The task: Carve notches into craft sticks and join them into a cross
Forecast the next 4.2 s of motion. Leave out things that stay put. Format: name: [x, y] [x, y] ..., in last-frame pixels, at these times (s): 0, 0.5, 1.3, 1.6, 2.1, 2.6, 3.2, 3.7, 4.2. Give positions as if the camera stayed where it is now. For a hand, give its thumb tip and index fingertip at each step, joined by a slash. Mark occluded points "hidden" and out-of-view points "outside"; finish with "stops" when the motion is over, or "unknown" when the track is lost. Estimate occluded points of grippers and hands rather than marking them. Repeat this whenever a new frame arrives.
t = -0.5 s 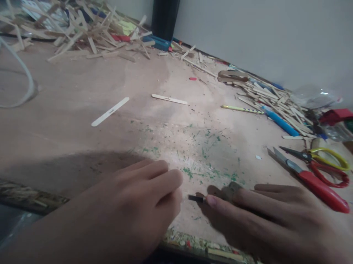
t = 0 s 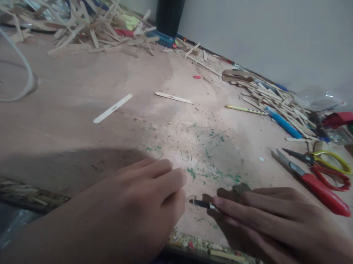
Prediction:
wood-handled carving chisel: [222, 210] [222, 206] [217, 209] [223, 205] [223, 201] stops
left hand: [167, 195]/[167, 220] [166, 193]/[170, 219] [163, 198]/[172, 220] [161, 199]/[176, 206] [169, 203]/[176, 214] [158, 195]/[172, 212] [159, 196]/[171, 216] [160, 194]/[167, 218] [160, 197]/[168, 219]
right hand: [235, 215]/[203, 202] [208, 220]/[192, 195] [231, 216]/[204, 204] [233, 205]/[204, 190] [227, 200]/[205, 204] unknown

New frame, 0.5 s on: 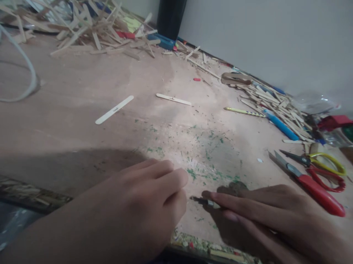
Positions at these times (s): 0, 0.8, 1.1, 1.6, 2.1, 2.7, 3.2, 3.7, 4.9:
wood-handled carving chisel: [222, 206] [217, 209] [223, 205] [223, 201] [223, 201] [222, 201] [222, 201] [221, 201] [247, 189]
left hand: [167, 194]/[170, 219] [164, 199]/[172, 220] [161, 199]/[176, 206] [170, 204]/[176, 214] [158, 195]/[172, 212] [159, 197]/[171, 216] [160, 194]/[168, 218] [160, 197]/[169, 220] [163, 194]/[178, 210]
right hand: [208, 220]/[192, 195] [230, 216]/[204, 205] [233, 206]/[204, 191] [227, 200]/[205, 205] unknown

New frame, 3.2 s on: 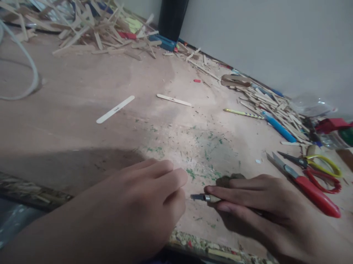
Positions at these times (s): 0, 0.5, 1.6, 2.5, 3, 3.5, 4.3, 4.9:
wood-handled carving chisel: [221, 200] [220, 200] [245, 188] [279, 216] [266, 221] [254, 226] [245, 217] [237, 209]
left hand: [160, 193]/[167, 216] [160, 196]/[168, 218] [162, 193]/[177, 209] unknown
right hand: [218, 199]/[191, 194] [216, 198]/[194, 198] [251, 192]/[255, 196] unknown

